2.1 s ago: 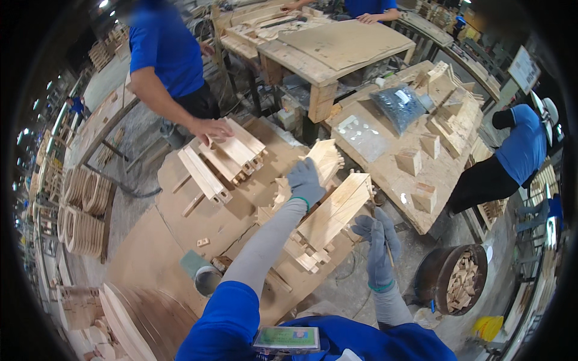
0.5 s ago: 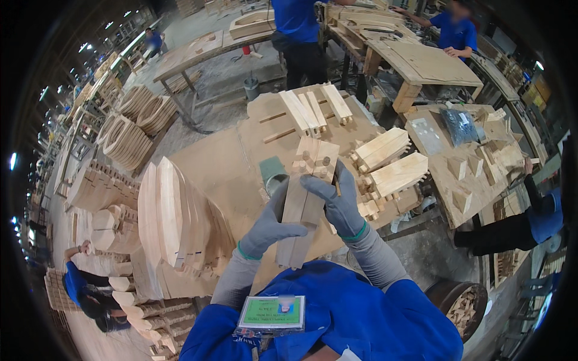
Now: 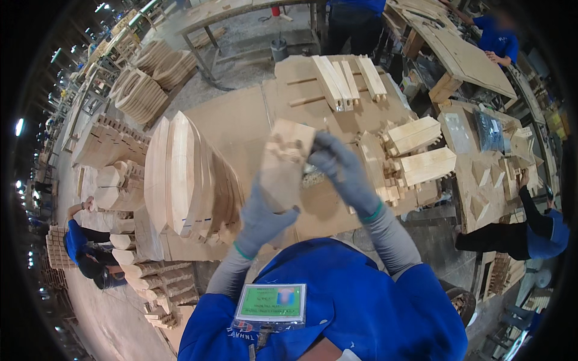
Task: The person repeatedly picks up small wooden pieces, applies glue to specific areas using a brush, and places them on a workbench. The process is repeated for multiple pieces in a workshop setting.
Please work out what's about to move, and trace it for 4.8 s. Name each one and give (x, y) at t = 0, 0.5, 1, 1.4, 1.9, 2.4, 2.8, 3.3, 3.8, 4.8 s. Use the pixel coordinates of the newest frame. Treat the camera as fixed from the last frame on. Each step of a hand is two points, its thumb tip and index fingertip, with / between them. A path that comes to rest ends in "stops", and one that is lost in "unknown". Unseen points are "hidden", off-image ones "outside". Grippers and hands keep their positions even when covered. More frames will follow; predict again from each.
thin glue brush: hidden (333, 155) (330, 166) (339, 165) (320, 176) (331, 167) (348, 177) (351, 158) (348, 178) (345, 171)
pair of short wooden pieces with tenons: (284, 167) (248, 195) (247, 197) (258, 191) (278, 186) (276, 186) (280, 187) (283, 191) (282, 186) (297, 139)
left hand: (294, 210)/(258, 172) (263, 231)/(229, 199) (262, 232)/(229, 201) (270, 226)/(240, 196) (284, 227)/(255, 190) (280, 227)/(253, 187) (281, 229)/(254, 186) (280, 227)/(255, 185) (287, 228)/(261, 183) (253, 137)/(240, 113)
right hand: (320, 154)/(319, 132) (325, 157)/(326, 156) (329, 164)/(331, 165) (346, 164)/(343, 162) (319, 179)/(320, 175) (332, 179)/(338, 174) (340, 178)/(347, 172) (356, 160)/(356, 158) (358, 182)/(361, 182) (316, 186)/(303, 141)

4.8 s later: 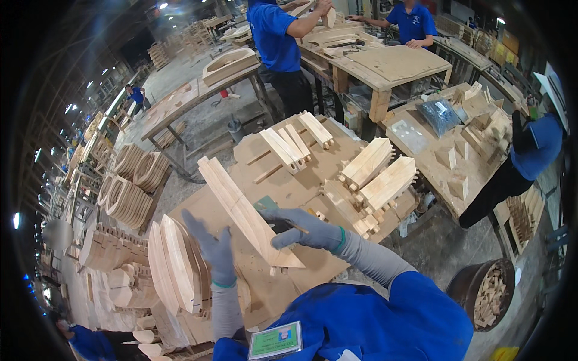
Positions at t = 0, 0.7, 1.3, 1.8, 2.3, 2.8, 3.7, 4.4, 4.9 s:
thin glue brush: (294, 225) (299, 206) (298, 218) (302, 211) (292, 222) (298, 222) (299, 219) (293, 225) (295, 218)
pair of short wooden pieces with tenons: (248, 215) (229, 260) (238, 278) (257, 268) (256, 278) (257, 281) (255, 280) (264, 297) (260, 295)
left hand: (220, 223)/(206, 207) (243, 267)/(224, 252) (253, 290)/(231, 276) (262, 283)/(243, 262) (264, 287)/(247, 263) (264, 290)/(248, 265) (261, 290)/(244, 264) (263, 314)/(265, 288) (255, 314)/(266, 286)
right hand: (272, 244)/(256, 214) (294, 208)/(295, 208) (298, 214)/(298, 216) (303, 209)/(300, 210) (289, 205)/(293, 210) (298, 220)/(301, 216) (299, 220)/(303, 215) (293, 232)/(293, 222) (293, 230)/(295, 221)

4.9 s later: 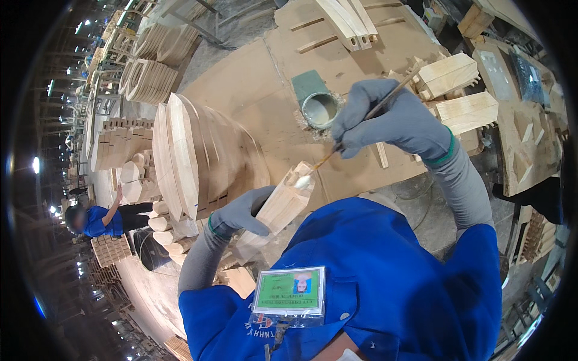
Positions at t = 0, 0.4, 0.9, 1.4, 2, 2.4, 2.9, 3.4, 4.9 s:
thin glue brush: (361, 125) (371, 121) (340, 149) (337, 156) (327, 157) (302, 176) (302, 187) (301, 181) (450, 98)
pair of short wooden pieces with tenons: (280, 208) (275, 205) (263, 173) (256, 169) (253, 191) (249, 202) (253, 183) (240, 163) (317, 29)
left hand: (267, 237)/(290, 194) (263, 232)/(293, 192) (262, 208)/(282, 155) (263, 199)/(272, 147) (262, 224)/(261, 165) (256, 221)/(257, 165) (270, 207)/(252, 157) (255, 194)/(238, 144) (322, 29)/(320, 25)
right hand: (353, 144)/(360, 129) (364, 133)/(368, 121) (330, 151)/(335, 147) (336, 161)/(343, 159) (334, 151)/(339, 154) (309, 165)/(314, 168) (302, 196)/(309, 192) (302, 197)/(308, 197) (456, 103)/(451, 94)

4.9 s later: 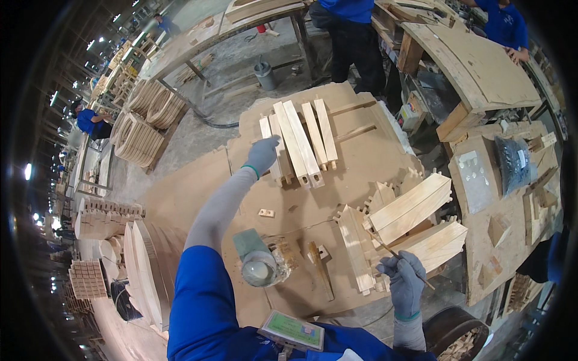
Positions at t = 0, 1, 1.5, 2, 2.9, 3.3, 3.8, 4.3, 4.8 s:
thin glue brush: (397, 257) (418, 256) (420, 253) (407, 253) (195, 310) (229, 298) (281, 273) (295, 267) (294, 278)
pair of short wooden pieces with tenons: (275, 149) (274, 143) (315, 135) (315, 143) stops
row of jointed wooden pieces: (306, 140) (345, 121) stops
curved wooden piece with mortises: (152, 271) (152, 271) (152, 271) (152, 271) (167, 267) (188, 287) (215, 303) (219, 312) (225, 311)
left hand: (280, 148)/(279, 141) (335, 137)/(317, 117) (323, 136)/(297, 128) (305, 144)/(276, 120) (186, 338)/(182, 320) (154, 303)/(180, 281) (211, 330)/(218, 308) (217, 339)/(222, 317) (223, 336)/(225, 311)
right hand: (403, 264)/(400, 253) (422, 260)/(419, 248) (424, 258)/(421, 246) (415, 259)/(410, 245) (177, 311)/(187, 283) (229, 343)/(232, 316) (274, 274)/(277, 273) (286, 267)/(291, 266) (298, 274)/(296, 272)

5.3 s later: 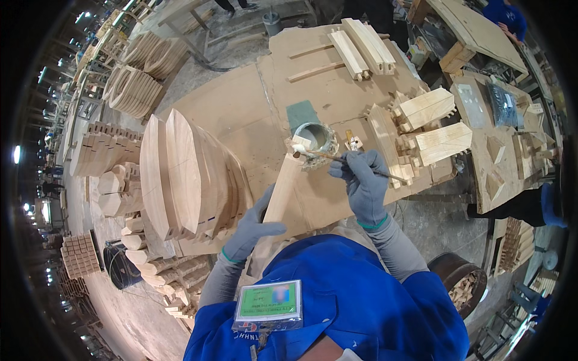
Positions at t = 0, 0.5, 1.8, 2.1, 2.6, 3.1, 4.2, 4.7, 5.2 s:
thin glue brush: (350, 164) (351, 171) (332, 132) (338, 164) (331, 137) (343, 135) (343, 170) (327, 201) (322, 206)
curved wooden piece with mortises: (282, 199) hidden (276, 208) (268, 201) (259, 200) (244, 197) (272, 171) (278, 173) (273, 177)
right hand: (354, 158)/(355, 162) (361, 164)/(358, 169) (315, 140)/(325, 142) (337, 163)/(342, 160) (342, 143)/(345, 138) (334, 136)/(337, 134) (350, 159)/(349, 160) (333, 202)/(339, 196) (339, 194)/(345, 187)

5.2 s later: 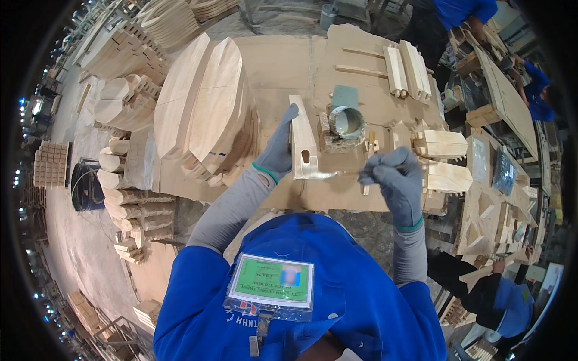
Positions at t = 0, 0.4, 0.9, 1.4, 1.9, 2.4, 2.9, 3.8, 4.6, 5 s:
thin glue brush: (357, 174) (373, 160) (382, 162) (397, 166) hidden hidden hidden (379, 142) (351, 175) (367, 155)
curved wooden piece with mortises: (303, 138) (310, 137) (305, 130) (292, 116) (363, 50) (379, 61) stops
curved wooden piece with mortises: (179, 97) (179, 97) (179, 97) (179, 97) (179, 97) (186, 69) (219, 43) (342, 102) (339, 107) (338, 105)
left hand: (297, 105)/(325, 111) (295, 108)/(313, 114) (293, 100)/(307, 106) (286, 85)/(295, 91) (333, 30)/(321, 27) (198, 91)/(168, 71) (217, 70)/(197, 53) (352, 105)/(344, 89) (349, 117)/(339, 93) (346, 116)/(333, 89)
right hand: (377, 169)/(384, 164) (339, 165)/(345, 159) (337, 167)/(343, 165) (384, 168)/(374, 147) (369, 53)/(364, 47) (375, 55)/(381, 53) (423, 87)/(417, 85) (369, 135)/(373, 132) (352, 169)/(353, 164) (363, 154)/(364, 150)

